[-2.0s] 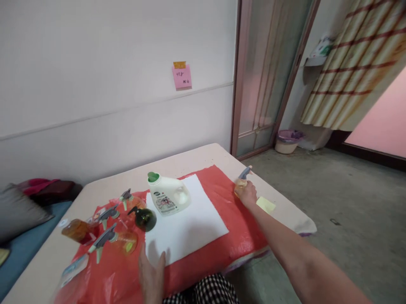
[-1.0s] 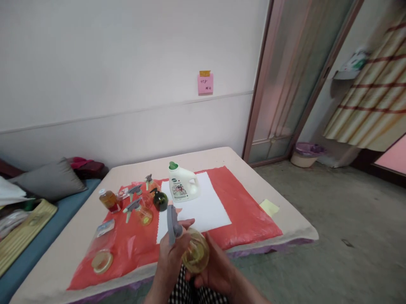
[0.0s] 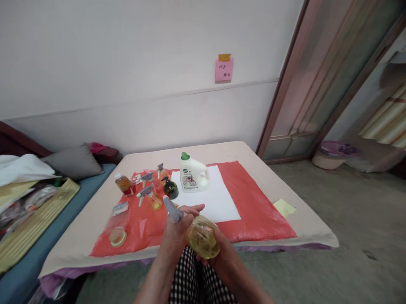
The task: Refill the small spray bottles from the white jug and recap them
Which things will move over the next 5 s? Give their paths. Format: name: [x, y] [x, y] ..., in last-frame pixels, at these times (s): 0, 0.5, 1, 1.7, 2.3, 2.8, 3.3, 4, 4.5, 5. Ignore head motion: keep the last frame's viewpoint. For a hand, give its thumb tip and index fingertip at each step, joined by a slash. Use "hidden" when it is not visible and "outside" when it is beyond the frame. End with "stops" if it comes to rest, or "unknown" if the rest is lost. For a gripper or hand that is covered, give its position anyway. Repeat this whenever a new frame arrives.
translucent yellow spray bottle: [204, 237] [200, 233] [200, 228] [208, 178] [198, 154] [186, 146] [186, 146] [198, 155] [211, 188] [214, 212]
grey trigger spray head with tube: [173, 211] [169, 206] [159, 204] [135, 218] [131, 226] [131, 227] [132, 227] [137, 225] [142, 223] [157, 221]
left hand: [193, 214]/[196, 214] [187, 205]/[191, 209] [172, 196]/[179, 201] [148, 207]/[151, 209] [149, 216]/[148, 219] [148, 219]/[148, 219] [148, 219]/[148, 220] [154, 218]/[154, 219] [157, 216]/[158, 216] [171, 215]/[173, 218]
right hand: [212, 227]/[198, 225] [212, 221]/[196, 222] [207, 250]/[213, 216] [215, 182]/[218, 175] [198, 150]/[201, 143] [184, 147]/[186, 135] [185, 147]/[186, 135] [198, 155]/[205, 147] [219, 189]/[216, 188] [223, 220]/[220, 211]

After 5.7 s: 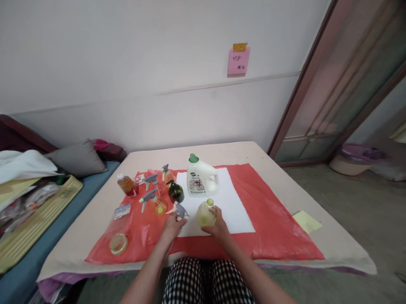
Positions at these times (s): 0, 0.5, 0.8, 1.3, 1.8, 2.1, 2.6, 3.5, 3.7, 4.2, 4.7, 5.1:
translucent yellow spray bottle: [206, 215] [202, 210] [202, 210] [202, 210] [202, 210] [202, 210] [202, 210] [202, 210] [202, 210] [205, 210] [200, 209] [187, 207]
grey trigger spray head with tube: [180, 211] [179, 215] [179, 215] [179, 215] [179, 215] [179, 215] [177, 207] [191, 193] [196, 196] [199, 201] [189, 197] [178, 196]
left hand: [185, 219]/[181, 220] [177, 222]/[175, 216] [175, 239]/[175, 232] [151, 290]/[154, 284] outside/[164, 298] [176, 236]/[177, 233] [178, 215]/[176, 211] [199, 197]/[193, 193] [202, 200]/[197, 196] [204, 202]/[199, 199] [195, 200]/[190, 197] [184, 200]/[178, 198]
right hand: [203, 228]/[211, 207] [205, 224]/[210, 206] [227, 245]/[233, 228] [265, 286]/[265, 262] outside/[282, 303] outside/[264, 279] [247, 267]/[245, 252] [249, 265]/[247, 252] [250, 267]/[248, 253] [251, 270]/[248, 256] [253, 273]/[249, 258] [250, 276]/[245, 261]

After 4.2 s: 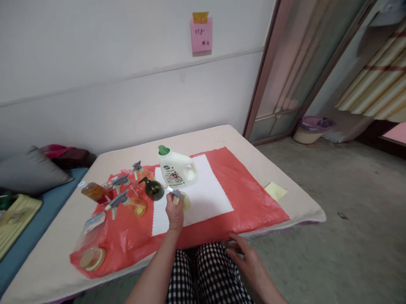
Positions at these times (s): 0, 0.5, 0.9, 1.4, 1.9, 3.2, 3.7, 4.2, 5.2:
translucent yellow spray bottle: [184, 202] [179, 202] [166, 203] [165, 204] [166, 204] [161, 205] [161, 205] [163, 202] [176, 204]
grey trigger spray head with tube: [176, 194] [165, 193] [154, 193] [156, 186] [162, 186] [124, 194] [147, 212] [147, 216] [147, 216]
left hand: [181, 195]/[176, 192] [172, 194]/[167, 193] [161, 197]/[155, 195] [162, 196]/[156, 195] [162, 197]/[156, 194] [128, 202]/[125, 198] [144, 217]/[144, 219] [167, 204]/[155, 194] [184, 239]/[180, 226]
right hand: [229, 248]/[227, 235] [230, 251]/[227, 238] [228, 254]/[224, 241] [236, 260]/[229, 245] [233, 260]/[229, 247] [228, 262]/[224, 250] [227, 263]/[222, 251] [224, 259]/[220, 247] unknown

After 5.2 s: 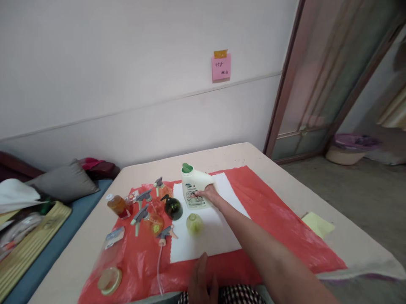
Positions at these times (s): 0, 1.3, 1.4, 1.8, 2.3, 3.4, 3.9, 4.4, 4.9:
white jug with green spout: hidden [249, 225] [250, 224] [251, 222] [248, 222] [244, 218] stops
left hand: [206, 274]/[203, 256] [208, 271]/[212, 265] [209, 273]/[214, 267] [207, 274]/[215, 272] [208, 275]/[214, 271] [207, 275]/[216, 273] stops

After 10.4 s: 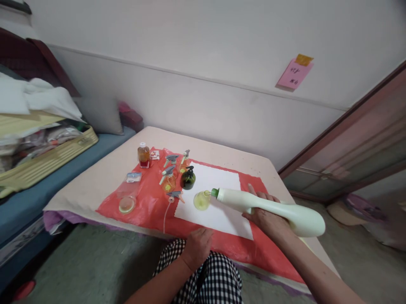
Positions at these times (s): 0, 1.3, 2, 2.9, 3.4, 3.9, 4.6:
white jug with green spout: [268, 209] [269, 209] [269, 209] [253, 206] [245, 194] stops
left hand: [209, 234]/[214, 238] [209, 235]/[214, 237] [209, 235]/[214, 238] [209, 235]/[214, 236] [210, 234]/[214, 235] [182, 207]/[183, 206] [174, 198]/[170, 198]
right hand: [247, 211]/[245, 186] [247, 210]/[245, 187] [248, 211]/[244, 187] [242, 208]/[248, 197] [241, 196]/[242, 191] [245, 235]/[245, 228] [212, 254]/[208, 247]

